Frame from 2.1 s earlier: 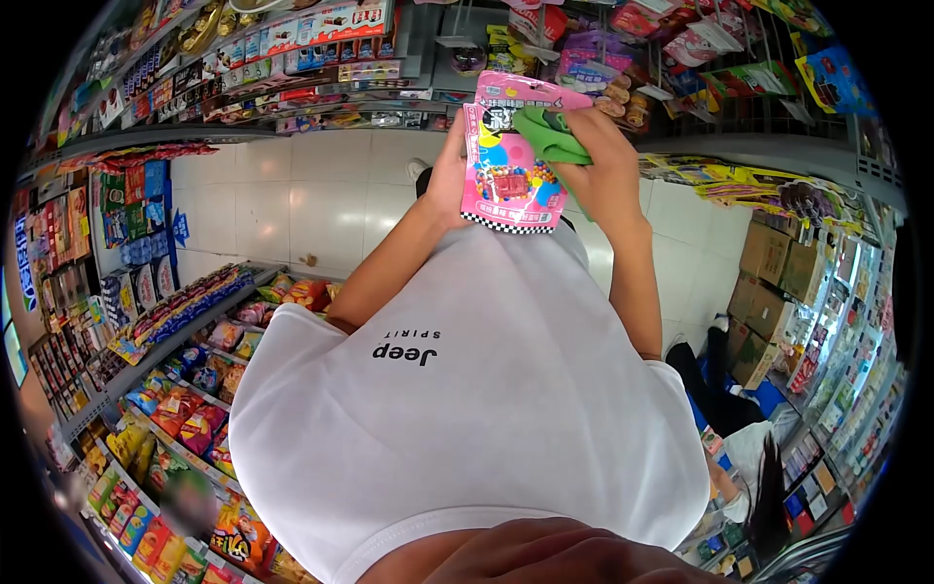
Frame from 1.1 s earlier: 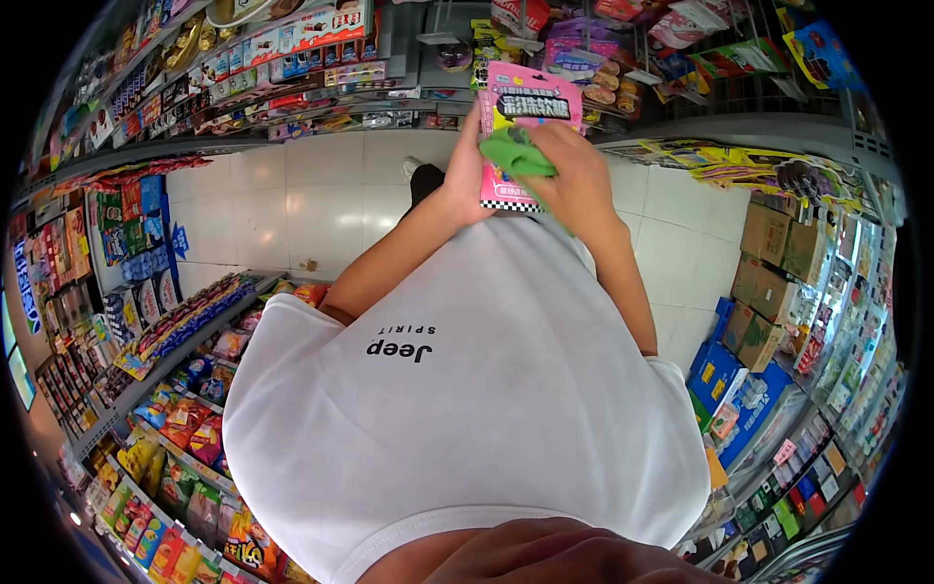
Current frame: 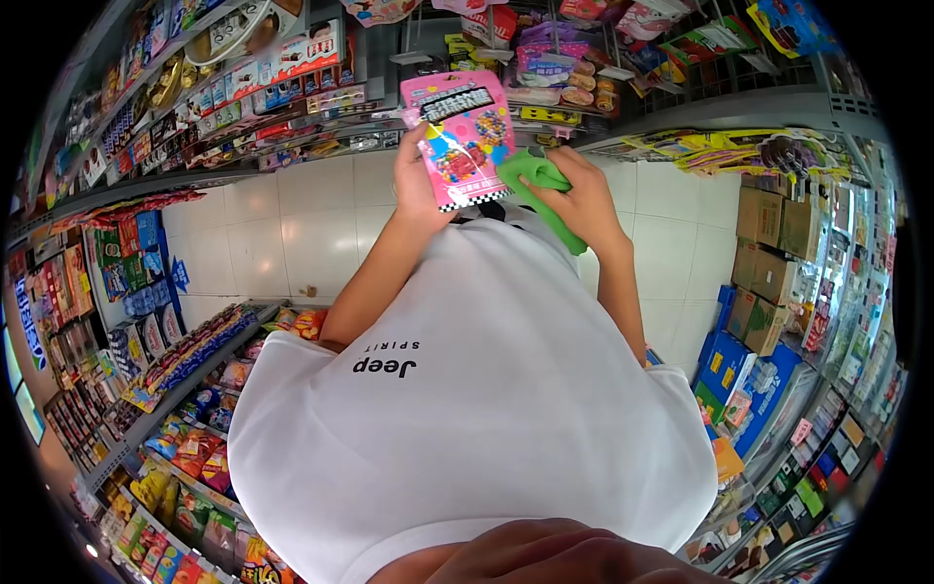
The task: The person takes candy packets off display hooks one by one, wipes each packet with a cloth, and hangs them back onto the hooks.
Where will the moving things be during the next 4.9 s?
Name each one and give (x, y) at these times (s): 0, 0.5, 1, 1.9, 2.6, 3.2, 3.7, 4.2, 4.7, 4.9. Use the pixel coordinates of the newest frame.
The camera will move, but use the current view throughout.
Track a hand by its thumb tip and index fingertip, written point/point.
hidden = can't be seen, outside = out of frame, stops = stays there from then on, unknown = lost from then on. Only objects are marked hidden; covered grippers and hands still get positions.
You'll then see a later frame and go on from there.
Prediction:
pink gummy candy packet: (461, 140) (481, 128) (487, 149) (484, 158) (497, 180) (473, 166) (487, 174) (481, 162) (476, 156) (460, 140)
green cleaning cloth: (537, 187) (499, 185) (531, 209) (513, 176) (505, 151) (477, 235) (534, 126) (542, 178) (529, 196) (542, 182)
left hand: (423, 123)/(466, 113) (414, 141)/(453, 116) (419, 150)/(429, 129) (441, 124)/(493, 122) (463, 136)/(520, 142) (444, 130)/(497, 129) (465, 132)/(519, 139) (486, 153)/(496, 115) (489, 165)/(465, 121) (474, 150)/(442, 110)
right hand: (532, 186)/(540, 160) (492, 158)/(479, 147) (515, 151)/(475, 153) (506, 185)/(518, 151) (505, 160)/(510, 127) (480, 244)/(472, 216) (522, 122)/(542, 109) (541, 148)/(532, 143) (521, 152)/(497, 153) (548, 142)/(526, 139)

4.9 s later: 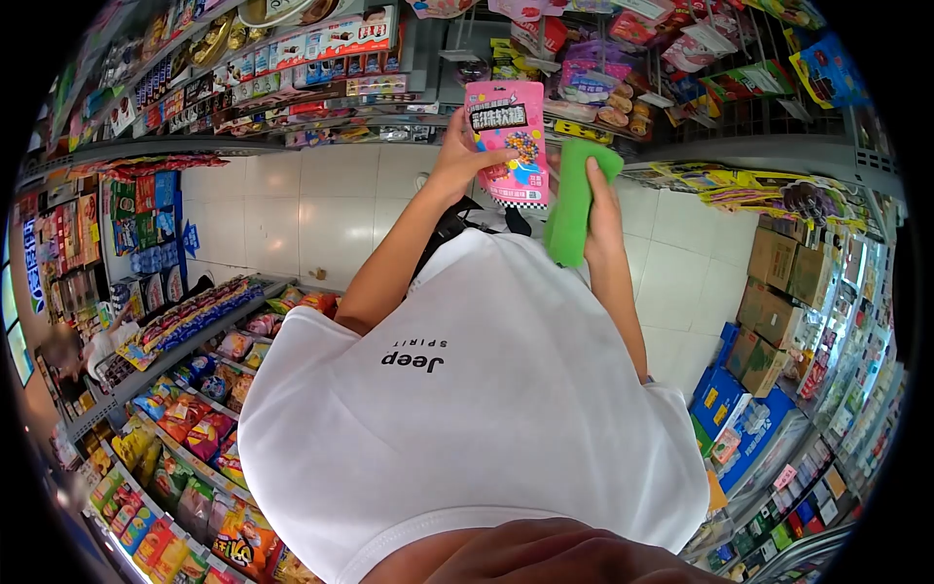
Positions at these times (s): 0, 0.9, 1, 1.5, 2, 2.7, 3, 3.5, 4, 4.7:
pink gummy candy packet: (508, 143) (472, 73) (472, 70) (478, 43) (483, 23) (510, 36) stops
green cleaning cloth: (576, 196) (606, 209) (608, 208) (603, 197) (600, 200) (692, 202) (689, 212) (687, 210) (684, 206) (687, 203)
purple marshmallow bag: (588, 79) (588, 79) (588, 79) (588, 79) (588, 79) (598, 84) (596, 74) (609, 104) (604, 154) (626, 159)
left hand: (514, 155)/(486, 111) (481, 89)/(453, 62) (482, 86)/(453, 60) (488, 62)/(453, 38) (485, 44)/(448, 27) (582, 99)/(566, 75) (582, 89)/(566, 79) (593, 109)/(586, 105) (583, 145)/(580, 150) (606, 176)/(591, 152)
right hand: (588, 158)/(566, 151) (623, 183)/(605, 181) (628, 178)/(610, 176) (624, 171)/(606, 169) (629, 179)/(613, 175) (710, 183)/(700, 179) (705, 192)/(694, 187) (701, 189)/(690, 185) (697, 183)/(687, 181) (694, 178)/(687, 173)

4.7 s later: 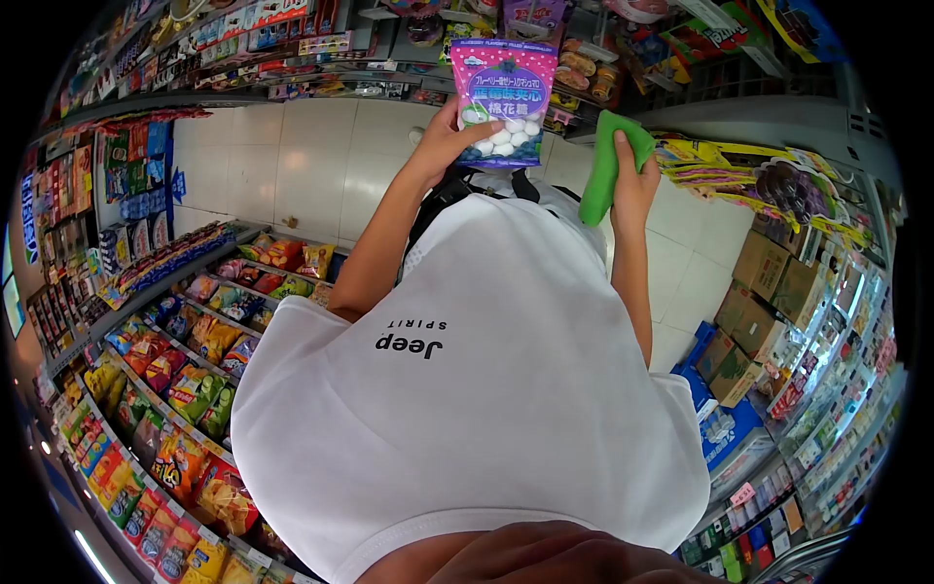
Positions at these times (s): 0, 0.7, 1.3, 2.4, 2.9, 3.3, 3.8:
green cleaning cloth: (610, 164) (565, 114) (581, 69) (510, 139) (496, 163) (542, 147) (584, 100)
purple marshmallow bag: (502, 102) (521, 129) (538, 129) (555, 96) (538, 92) (532, 101) (538, 126)
left hand: (498, 126)/(492, 102) (481, 91)/(549, 98) (501, 87)/(564, 92) (507, 85)/(545, 87) (483, 76)/(529, 74) (485, 81)/(533, 75) (504, 92)/(564, 95)
right hand: (619, 134)/(616, 130) (563, 126)/(578, 88) (583, 87)/(591, 47) (528, 147)/(515, 105) (512, 164)/(498, 134) (548, 155)/(554, 121) (583, 116)/(599, 83)

